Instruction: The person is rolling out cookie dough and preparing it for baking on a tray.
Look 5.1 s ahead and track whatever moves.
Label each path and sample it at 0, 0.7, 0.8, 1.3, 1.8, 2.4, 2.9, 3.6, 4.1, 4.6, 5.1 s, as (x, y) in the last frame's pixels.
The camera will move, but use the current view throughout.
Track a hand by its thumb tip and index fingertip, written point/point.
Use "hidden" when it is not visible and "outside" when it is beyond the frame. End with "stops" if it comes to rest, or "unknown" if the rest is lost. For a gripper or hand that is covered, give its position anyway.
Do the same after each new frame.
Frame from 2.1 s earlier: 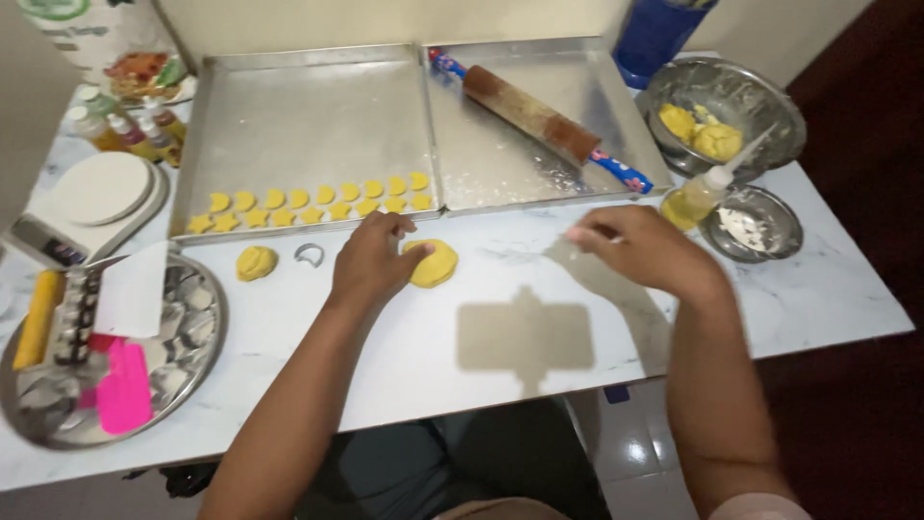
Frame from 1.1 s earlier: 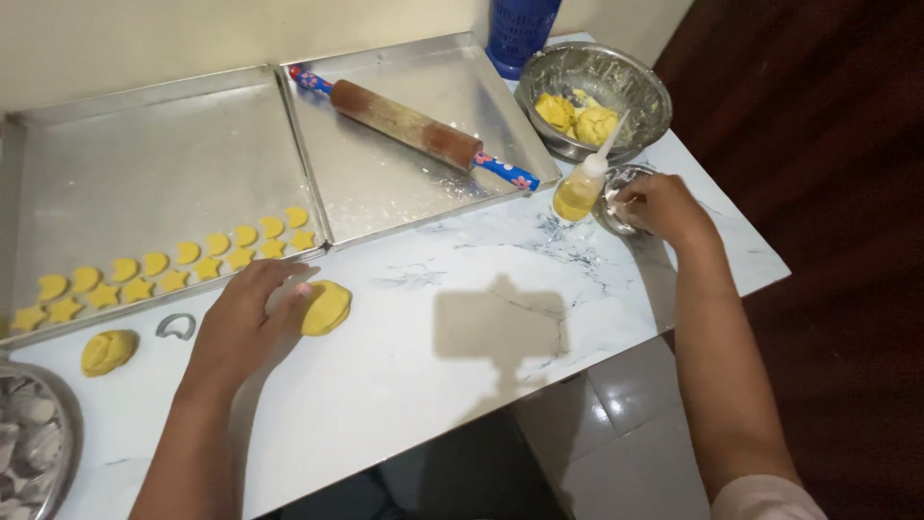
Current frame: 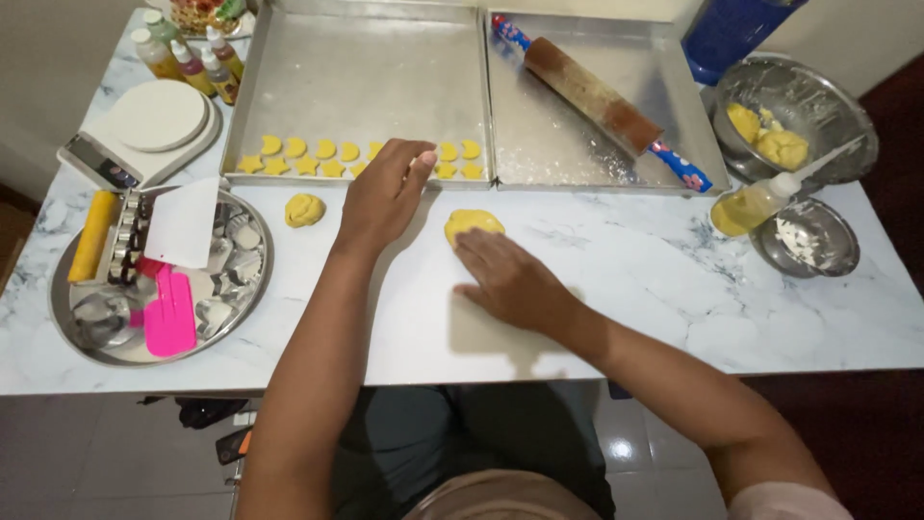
flat yellow dough disc: (474, 230) (466, 234) (466, 235) (469, 235) (469, 232) (472, 235) (487, 217) (473, 256) (488, 241) (491, 232) (494, 240)
left hand: (430, 153)/(431, 150) (430, 159)/(430, 157) (429, 160)/(429, 158) (432, 161)/(432, 159) (438, 173)/(437, 174) (475, 233)/(466, 222) (489, 240)/(488, 209) (465, 275)/(462, 236) (490, 233)/(489, 219) (499, 225)/(490, 216) (505, 230)/(495, 205)
right hand: (459, 296)/(461, 247) (468, 250)/(469, 225) (463, 262)/(469, 234) (468, 255)/(473, 229) (461, 286)/(463, 236) (510, 229)/(506, 216) (493, 242)/(502, 209) (490, 277)/(490, 239) (497, 251)/(497, 229) (501, 233)/(501, 208) (622, 142)/(658, 117)

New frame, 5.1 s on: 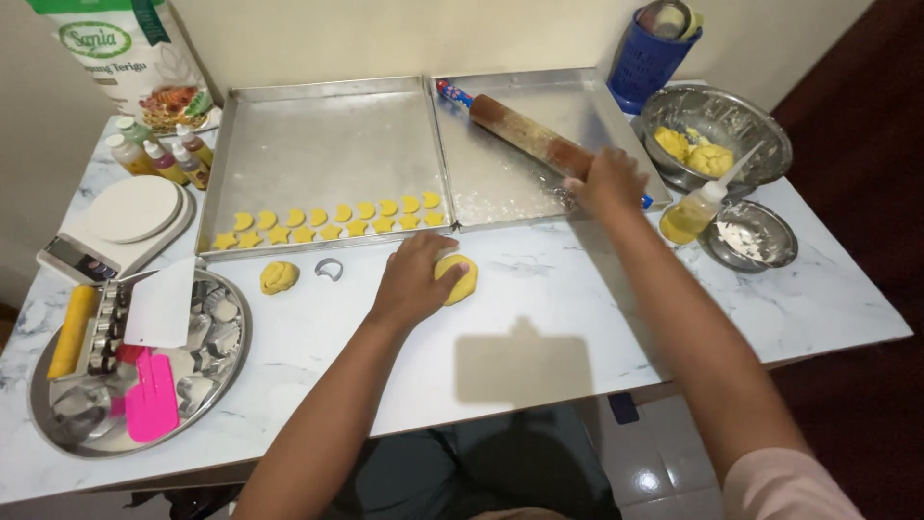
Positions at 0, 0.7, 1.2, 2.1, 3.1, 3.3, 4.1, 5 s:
wooden rolling pin with blue handles: (536, 140) (536, 139) (496, 160) (473, 259) (471, 271) (473, 281) (477, 290) (490, 270)
left hand: (465, 267)/(453, 246) (464, 287)/(464, 256) (390, 216)/(388, 190) (357, 261)/(341, 289) (354, 272)/(348, 286) (360, 272)/(353, 296) (365, 293)/(354, 324) (383, 271)/(369, 302)
right hand: (563, 177)/(590, 152) (594, 181)/(604, 173) (599, 210)/(610, 194) (575, 250)/(578, 248) (560, 233)/(586, 262) (567, 245)/(584, 272) (570, 250)/(583, 273) (582, 241)/(599, 258)

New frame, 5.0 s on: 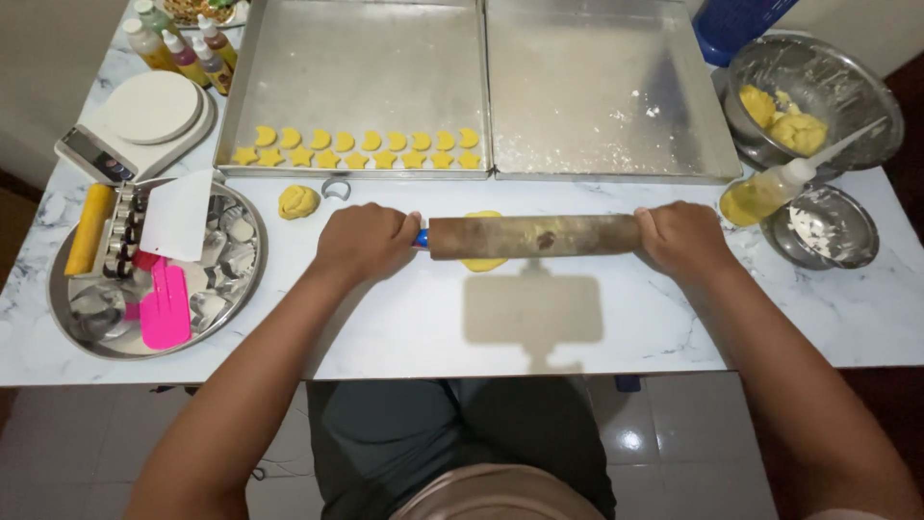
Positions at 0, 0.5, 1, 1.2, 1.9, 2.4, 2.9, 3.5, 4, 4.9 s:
wooden rolling pin with blue handles: (533, 235) (532, 228) (537, 260) (533, 236) (539, 254) (532, 153) (543, 165) (538, 209) (525, 216) (520, 252)
left hand: (416, 217)/(397, 248) (415, 205)/(406, 230) (420, 241)/(406, 263) (415, 213)/(406, 229) (425, 214)/(414, 197) (496, 249)/(495, 212) (495, 221)/(480, 208) (413, 152)/(401, 166) (407, 195)/(393, 214) (404, 236)/(398, 252)
right hand: (637, 214)/(651, 236) (643, 195)/(657, 218) (644, 235)/(649, 259) (641, 203)/(654, 231) (646, 227)/(654, 247) (643, 187)/(638, 199) (651, 198)/(653, 208) (647, 197)/(652, 211) (633, 189)/(639, 216) (619, 229)/(630, 254)

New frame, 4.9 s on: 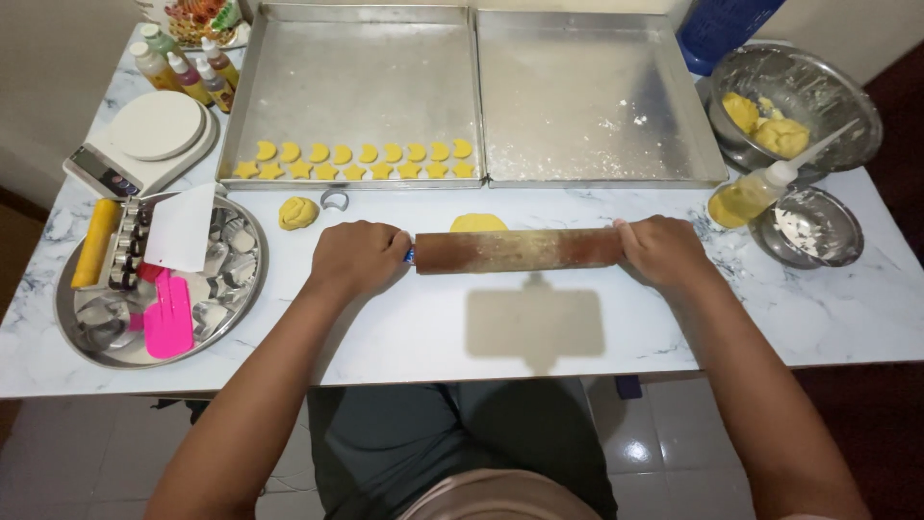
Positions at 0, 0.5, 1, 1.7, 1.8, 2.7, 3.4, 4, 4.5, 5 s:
flat yellow dough disc: (479, 230) (479, 230) (479, 230) (479, 230) (479, 230) (479, 230) (479, 230) (491, 243) (499, 223) (483, 236)
wooden rolling pin with blue handles: (518, 250) (519, 219) (521, 250) (521, 256) (522, 244) (520, 219) (549, 135) (573, 100) (584, 90) (529, 202)
left hand: (402, 236)/(397, 252) (401, 196)/(396, 207) (401, 226)/(395, 237) (403, 230)/(394, 243) (406, 217)/(395, 229) (406, 184)/(398, 193) (470, 235)/(470, 214) (509, 244)/(505, 228) (493, 208)/(475, 203) (408, 163)/(397, 163)
right hand: (616, 226)/(628, 251) (617, 185)/(626, 206) (627, 221)/(636, 247) (628, 229)/(638, 262) (626, 213)/(636, 246) (623, 184)/(634, 214) (668, 153)/(668, 177) (655, 174)/(633, 191) (662, 170)/(640, 191) (639, 185)/(642, 213)

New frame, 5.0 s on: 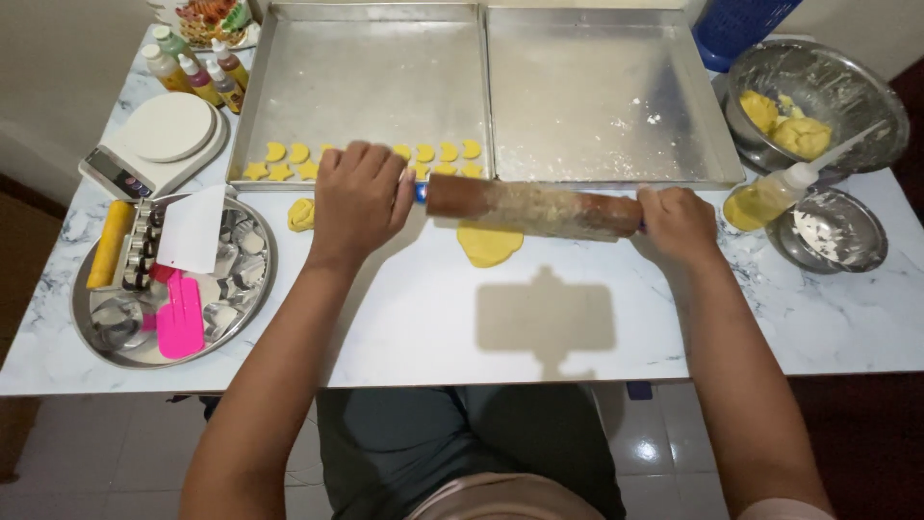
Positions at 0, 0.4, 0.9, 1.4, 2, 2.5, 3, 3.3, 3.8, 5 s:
wooden rolling pin with blue handles: (533, 207) (521, 220) (524, 234) (522, 235) (522, 261) (518, 233) (520, 225) (521, 231) (522, 228) (524, 242)
left hand: (410, 169)/(399, 169) (408, 194)/(384, 230) (407, 218)/(384, 250) (407, 210)/(385, 242) (402, 245)/(393, 264) (403, 204)/(390, 227) (407, 197)/(391, 221) (406, 204)/(393, 229) (404, 202)/(393, 227) (406, 221)/(395, 246)
right hand: (644, 188)/(648, 217) (631, 177)/(637, 206) (625, 195)/(632, 222) (623, 203)/(636, 235) (631, 230)/(641, 261) (623, 193)/(636, 228) (622, 192)/(637, 220) (624, 199)/(638, 230) (632, 193)/(640, 223) (633, 213)/(643, 241)

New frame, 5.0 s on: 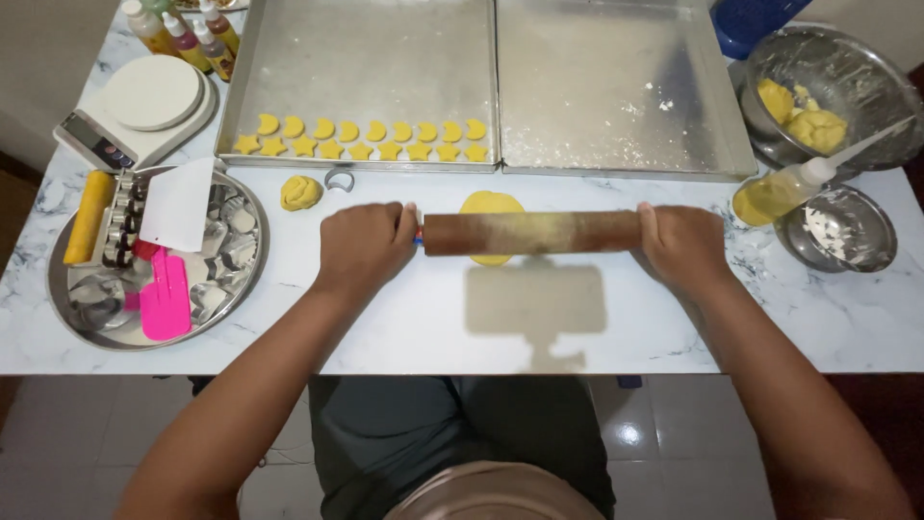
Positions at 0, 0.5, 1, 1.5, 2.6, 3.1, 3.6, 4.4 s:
wooden rolling pin with blue handles: (531, 233) (534, 241) (552, 95) (589, 79) (542, 167) (525, 196) (526, 224) (525, 219)
left hand: (412, 207)/(399, 233) (396, 196)/(394, 182) (479, 238)/(493, 217) (512, 222)/(523, 208) (425, 154)/(411, 166) (412, 164)/(394, 192) (414, 200)/(394, 226) (408, 184)/(392, 219)
right hand: (643, 206)/(651, 235) (643, 238)/(653, 231) (654, 165)/(635, 196) (655, 176)/(637, 197) (651, 181)/(639, 209) (640, 169)/(646, 196) (630, 200)/(644, 226) (630, 189)/(641, 224)

